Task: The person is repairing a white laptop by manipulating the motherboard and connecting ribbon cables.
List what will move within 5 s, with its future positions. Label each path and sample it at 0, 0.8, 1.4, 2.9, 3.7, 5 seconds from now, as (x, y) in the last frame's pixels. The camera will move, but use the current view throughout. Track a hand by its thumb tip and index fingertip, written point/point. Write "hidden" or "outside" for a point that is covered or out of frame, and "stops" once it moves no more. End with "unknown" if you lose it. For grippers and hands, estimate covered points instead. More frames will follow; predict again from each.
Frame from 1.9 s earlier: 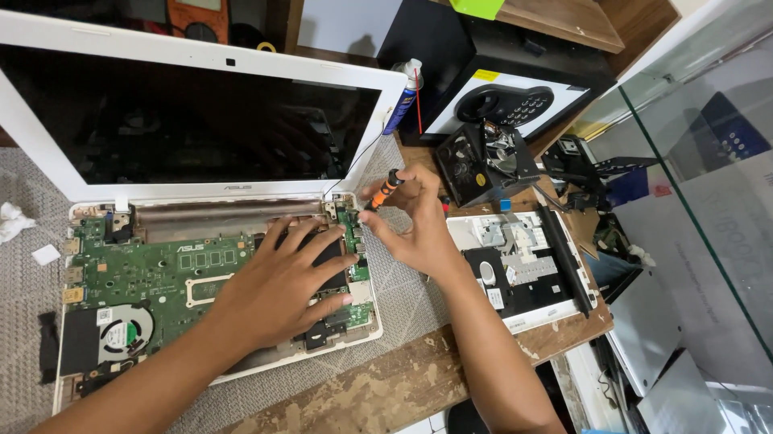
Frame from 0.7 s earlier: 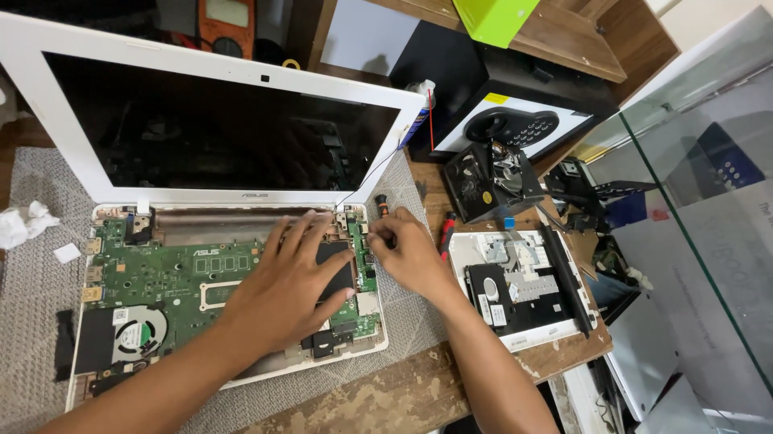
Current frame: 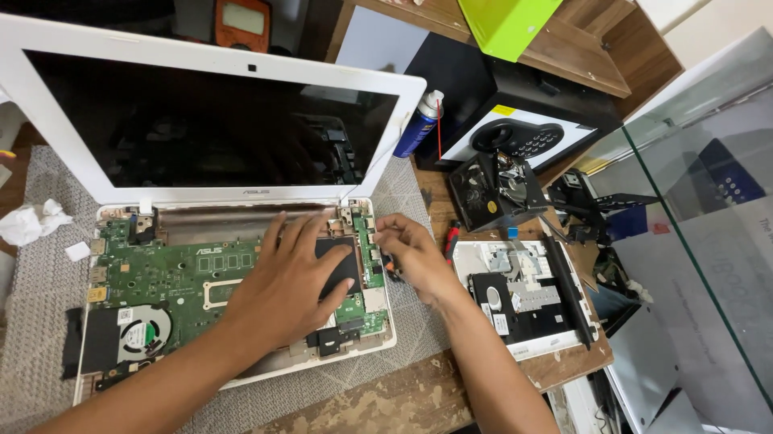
orange and black screwdriver: (388, 260) (388, 260) (388, 260) (279, 244) (271, 253) (279, 250)
left hand: (350, 285)/(345, 251) (345, 280)/(339, 253) (343, 287)/(338, 259) (231, 272)/(238, 264) (233, 271)/(237, 254) (233, 277)/(240, 259)
right hand: (380, 240)/(373, 230) (368, 244)/(372, 209) (382, 232)/(395, 216) (278, 248)/(346, 180) (277, 256)/(345, 190) (275, 256)/(339, 195)

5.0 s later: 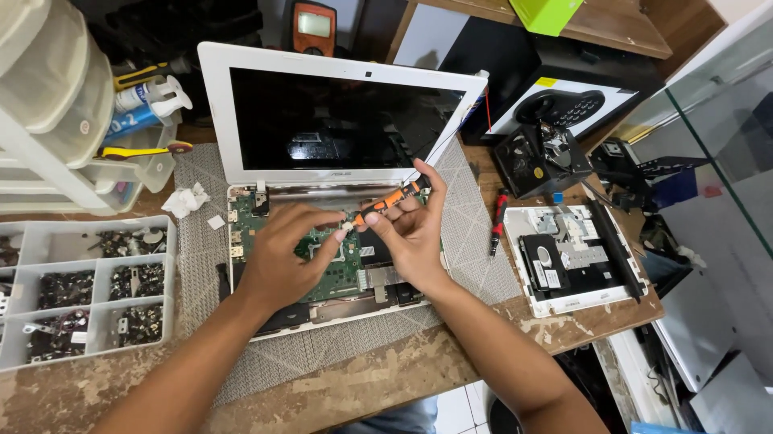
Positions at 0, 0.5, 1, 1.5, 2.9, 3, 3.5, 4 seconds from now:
orange and black screwdriver: (389, 201) (388, 204) (386, 213) (387, 214) (391, 203) (391, 202) (435, 168) (461, 186)
left hand: (342, 232)/(348, 217) (341, 236)/(347, 223) (341, 234)/(340, 226) (328, 225)/(334, 223) (326, 231)/(331, 211) (328, 233)/(333, 211) (347, 246)/(351, 219) (418, 253)/(418, 224)
right hand: (369, 216)/(417, 163) (371, 218)/(422, 169) (362, 223)/(414, 175) (363, 221)/(411, 178) (375, 215)/(422, 162) (375, 215)/(423, 160) (417, 186)/(474, 124) (447, 206)/(483, 155)

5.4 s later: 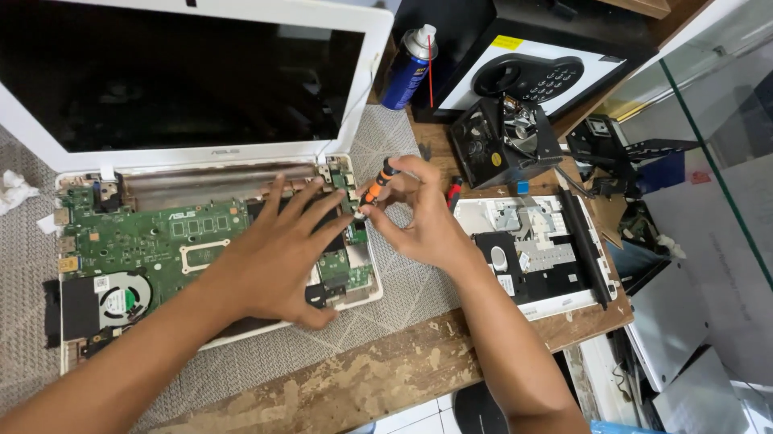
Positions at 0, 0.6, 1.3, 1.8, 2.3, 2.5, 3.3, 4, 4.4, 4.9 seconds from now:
left hand: (335, 323)/(352, 217) (339, 315)/(349, 207) (340, 314)/(347, 207) (341, 314)/(345, 208) (341, 314)/(350, 204) (340, 314)/(350, 205) (341, 313)/(350, 205) (344, 316)/(345, 189) stops

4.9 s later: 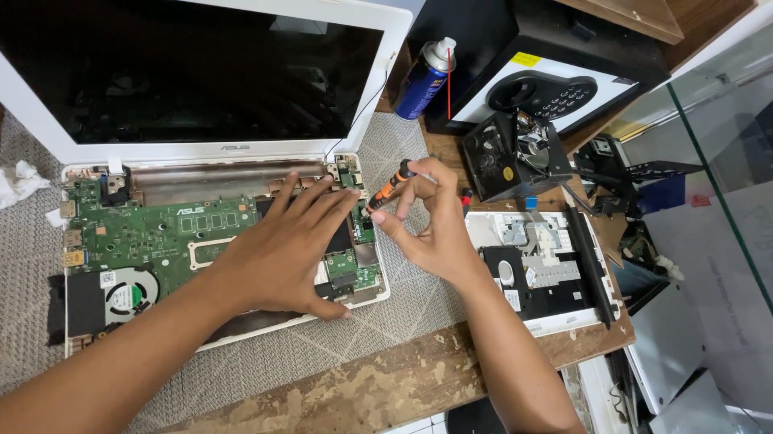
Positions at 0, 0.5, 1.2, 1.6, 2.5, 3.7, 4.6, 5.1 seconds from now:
right hand: (375, 214)/(407, 168) (368, 225)/(402, 167) (372, 227)/(401, 170) (368, 237)/(394, 165) (367, 240)/(389, 164) (372, 226)/(393, 164) (370, 217)/(389, 158) (379, 221)/(384, 172)

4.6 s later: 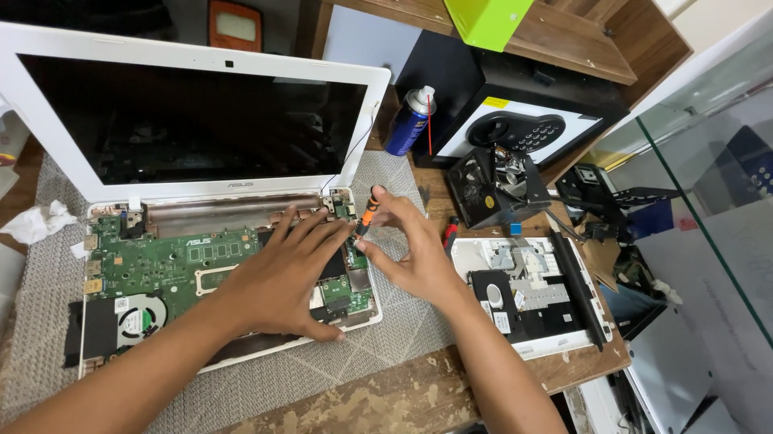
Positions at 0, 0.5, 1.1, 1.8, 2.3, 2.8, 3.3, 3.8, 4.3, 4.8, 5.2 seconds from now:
right hand: (361, 243)/(374, 190) (368, 246)/(370, 202) (369, 237)/(376, 202) (366, 238)/(390, 207) (367, 240)/(386, 210) (368, 245)/(384, 204) (369, 240)/(380, 187) (372, 243)/(377, 191) (365, 245)/(370, 192) (365, 239)/(386, 191) (364, 240)/(382, 214)

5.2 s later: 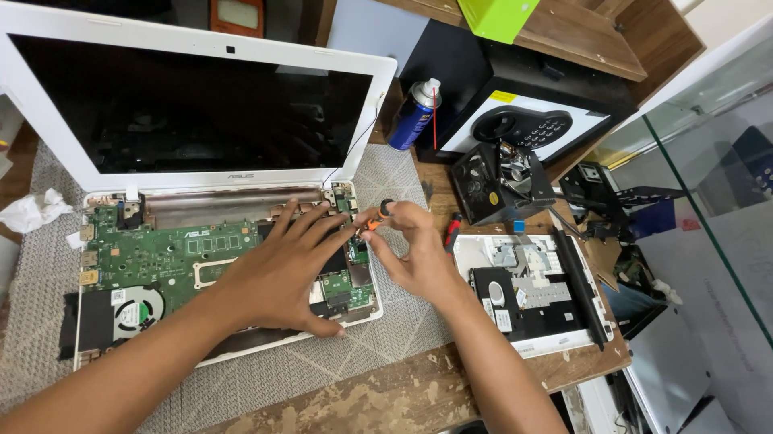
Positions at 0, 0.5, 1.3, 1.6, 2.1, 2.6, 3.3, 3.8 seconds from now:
left hand: (342, 340)/(360, 221) (343, 341)/(361, 219) (344, 341)/(354, 219) (343, 341)/(354, 219) (343, 340)/(355, 219) (338, 270)/(345, 240) (332, 255)/(344, 244) (330, 251)/(345, 244)
right hand: (367, 236)/(387, 210) (370, 237)/(391, 208) (369, 238)/(399, 204) (369, 238)/(397, 206) (365, 236)/(402, 200) (374, 229)/(418, 175) (373, 232)/(411, 179) (371, 239)/(405, 182)

